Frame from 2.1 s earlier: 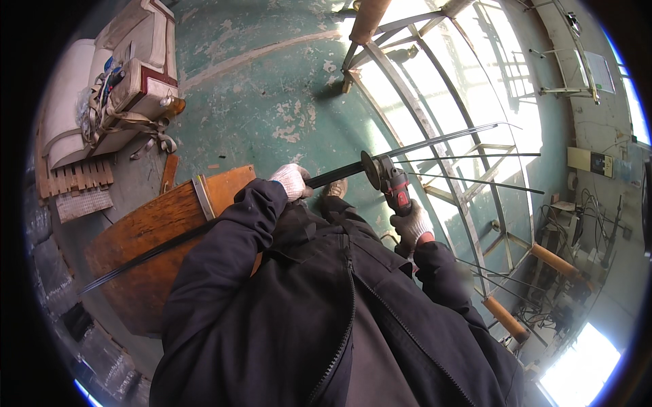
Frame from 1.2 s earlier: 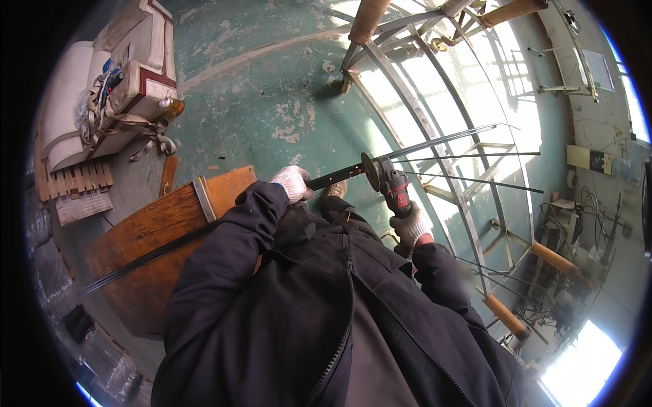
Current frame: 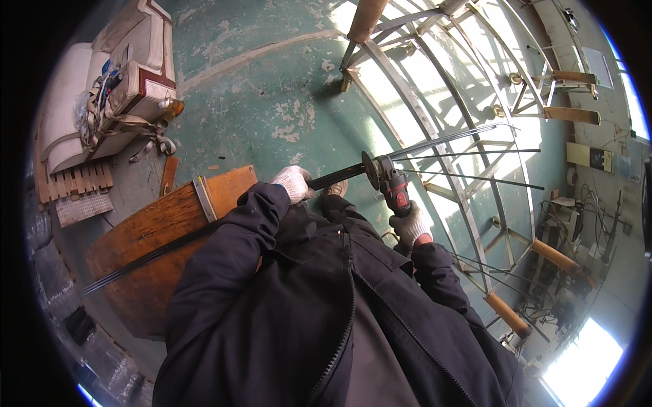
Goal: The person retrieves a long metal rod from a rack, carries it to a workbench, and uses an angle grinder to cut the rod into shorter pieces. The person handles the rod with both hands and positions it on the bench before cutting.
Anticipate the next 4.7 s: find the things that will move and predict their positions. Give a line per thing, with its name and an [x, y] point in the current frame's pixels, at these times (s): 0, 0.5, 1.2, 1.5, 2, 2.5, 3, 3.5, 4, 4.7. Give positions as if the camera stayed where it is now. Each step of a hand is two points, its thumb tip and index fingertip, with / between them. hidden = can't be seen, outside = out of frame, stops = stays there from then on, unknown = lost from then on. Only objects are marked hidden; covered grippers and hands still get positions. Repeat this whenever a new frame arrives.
red and black angle grinder: [397, 191] [396, 192] [396, 193] [397, 193] [396, 194] [397, 194] [395, 189] [402, 201] [420, 197] [394, 193]
bundle of long black metal rods: [207, 229] [207, 230] [206, 229] [205, 228] [205, 228] [205, 228] [206, 229] [202, 211] [274, 179] [293, 182]
left hand: [311, 193]/[309, 188] [311, 193]/[308, 188] [311, 193]/[309, 186] [312, 193]/[309, 185] [312, 195]/[309, 186] [313, 194]/[310, 185] [314, 198]/[311, 187] [306, 175]/[301, 162] [305, 178]/[301, 176] [307, 189]/[303, 190]

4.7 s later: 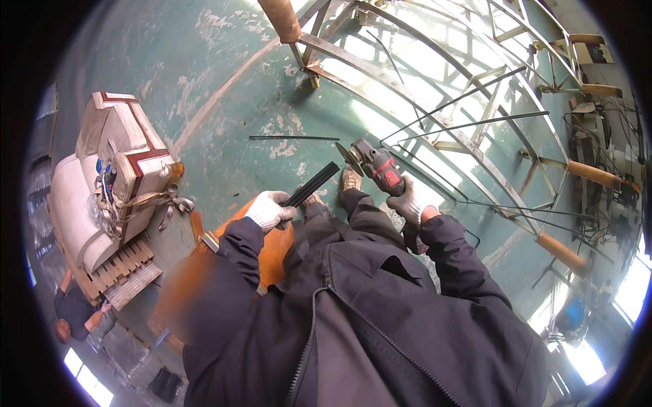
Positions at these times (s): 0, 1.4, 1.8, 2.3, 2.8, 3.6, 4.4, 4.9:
red and black angle grinder: [388, 176] [385, 184] [385, 184] [385, 186] [385, 186] [385, 186] [400, 187] [389, 191]
right hand: [389, 200]/[395, 190] [390, 211]/[401, 199] [391, 212]/[401, 200] [390, 214]/[400, 201] [391, 213]/[400, 201] [391, 214]/[401, 199] [402, 214]/[410, 204] [392, 217]/[402, 205]

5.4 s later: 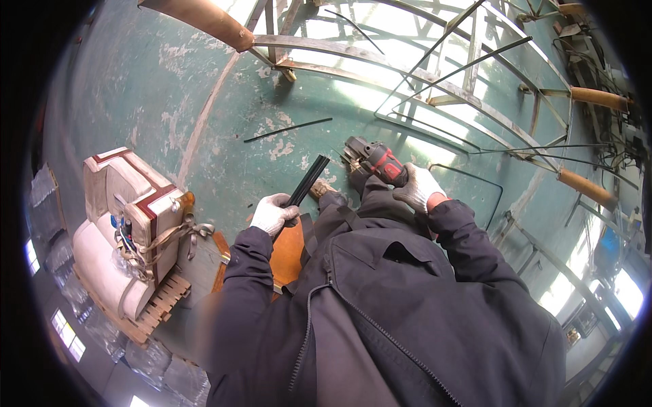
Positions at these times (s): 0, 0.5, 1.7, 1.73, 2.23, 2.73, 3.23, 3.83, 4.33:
red and black angle grinder: [386, 166] [382, 166] [374, 163] [373, 163] [372, 161] [372, 161] [373, 161] [390, 140] [283, 153]
bundle of long black metal rods: [285, 210] [284, 208] [289, 206] [289, 206] [292, 206] [293, 207] [294, 209] [241, 290] [238, 316]
left hand: [297, 209]/[296, 204] [296, 208]/[295, 203] [298, 207]/[297, 203] [298, 206]/[297, 203] [299, 207]/[299, 203] [300, 208]/[300, 205] [301, 209]/[301, 205] [311, 206]/[308, 196] [322, 199]/[322, 195]
right hand: [396, 191]/[405, 178] [393, 190]/[400, 176] [390, 187]/[398, 171] [390, 187]/[398, 171] [392, 186]/[399, 169] [392, 186]/[398, 168] [393, 186]/[399, 170] [409, 159]/[408, 147] [340, 142]/[340, 131]

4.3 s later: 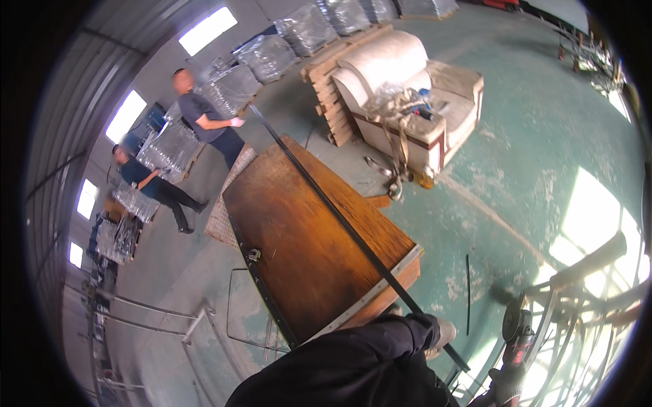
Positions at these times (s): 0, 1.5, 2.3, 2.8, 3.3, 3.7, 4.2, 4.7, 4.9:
red and black angle grinder: [517, 351] [306, 245] [322, 243] [315, 239] stops
bundle of long black metal rods: [351, 234] [313, 198] [313, 198] [321, 203] [321, 196] [353, 243] [401, 329] [361, 270] [369, 262]
left hand: [439, 344]/[440, 343] [358, 314]/[360, 311] [359, 303]/[363, 301] [362, 305]/[366, 305] [373, 265]/[379, 270] [367, 245]/[372, 247] [356, 236]/[359, 244] [377, 273]/[379, 277] [388, 269]/[389, 273]
right hand: [492, 371]/[497, 370] [304, 263]/[308, 260] [320, 252]/[332, 251] [365, 258]/[376, 250] [396, 285]/[411, 287] [412, 326]/[427, 332] [502, 405]/outside [418, 364]/[425, 366] [422, 368]/[431, 368]

